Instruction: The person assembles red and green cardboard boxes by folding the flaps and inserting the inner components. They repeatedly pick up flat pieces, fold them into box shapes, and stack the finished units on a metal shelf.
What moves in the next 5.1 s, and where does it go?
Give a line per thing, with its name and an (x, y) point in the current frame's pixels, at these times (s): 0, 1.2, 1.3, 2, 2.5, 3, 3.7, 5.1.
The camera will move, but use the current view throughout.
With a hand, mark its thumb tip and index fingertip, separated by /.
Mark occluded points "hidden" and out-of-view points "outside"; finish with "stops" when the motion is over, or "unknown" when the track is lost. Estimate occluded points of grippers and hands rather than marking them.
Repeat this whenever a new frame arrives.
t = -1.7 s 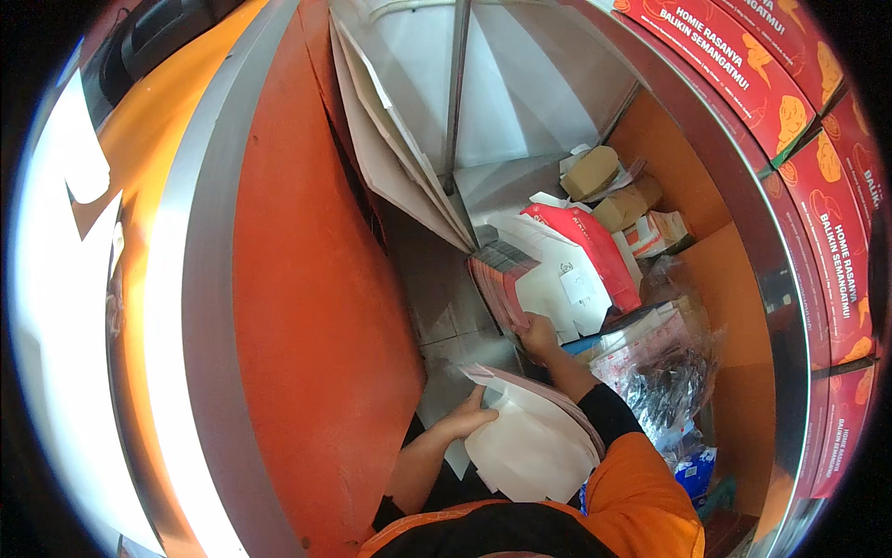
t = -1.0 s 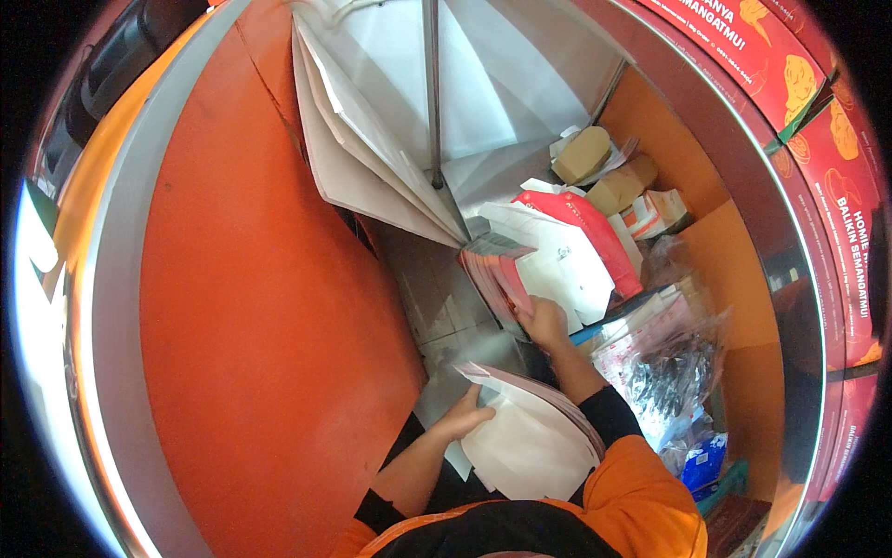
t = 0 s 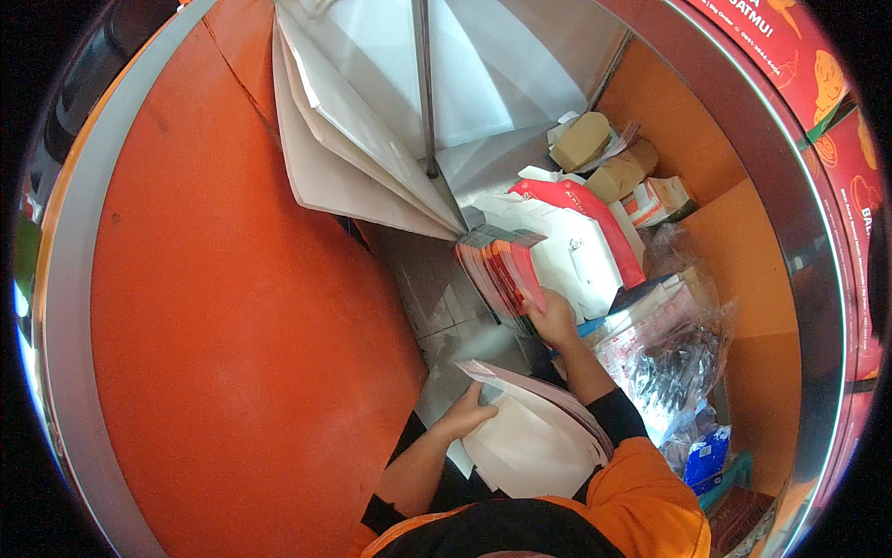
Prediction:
stack of flat box blanks, white side up: (534, 435) (526, 423) (525, 422) (517, 429) (514, 428) (505, 427) (510, 417) (505, 436)
clear plastic bag of black and pink supplies: (665, 357) (665, 357) (665, 357) (665, 357) (665, 357) (665, 357) (665, 357) (688, 331)
left hand: (496, 409)/(484, 379) (491, 405)/(473, 376) (491, 406)/(471, 377) (487, 407)/(469, 379) (485, 408)/(469, 379) (480, 405)/(468, 376) (472, 401)/(474, 365) (454, 433)/(444, 401)
right hand: (526, 303)/(534, 292) (493, 323)/(495, 302) (496, 326)/(493, 303) (514, 320)/(502, 297) (512, 323)/(509, 300) (479, 335)/(481, 305) (563, 359)/(572, 332) (611, 334)/(625, 304)

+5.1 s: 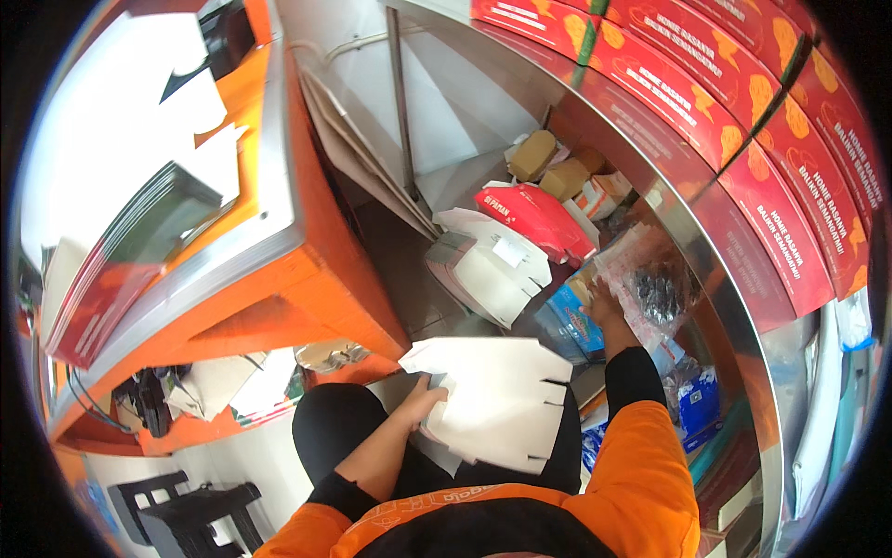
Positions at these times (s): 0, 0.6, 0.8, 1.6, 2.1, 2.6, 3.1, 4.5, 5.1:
stack of flat box blanks, white side up: (495, 399) (506, 399) (510, 411) (531, 268) (511, 277) (510, 268) (517, 269) (501, 267) (501, 267)
left hand: (446, 395)/(437, 375) (459, 399)/(445, 377) (465, 406)/(451, 383) (455, 380)/(447, 360) (463, 402)/(458, 386) (468, 417)/(461, 401) (469, 414)/(463, 397) (120, 453)/(143, 449) (76, 328)/(79, 341)
right hand: (581, 309)/(589, 282) (567, 396)/(549, 393) (568, 426)/(551, 408) (554, 310)/(542, 303) (526, 313)/(531, 323) (530, 291)/(552, 301) (536, 302)/(556, 303) (520, 291)/(512, 293) (544, 302)/(538, 305)

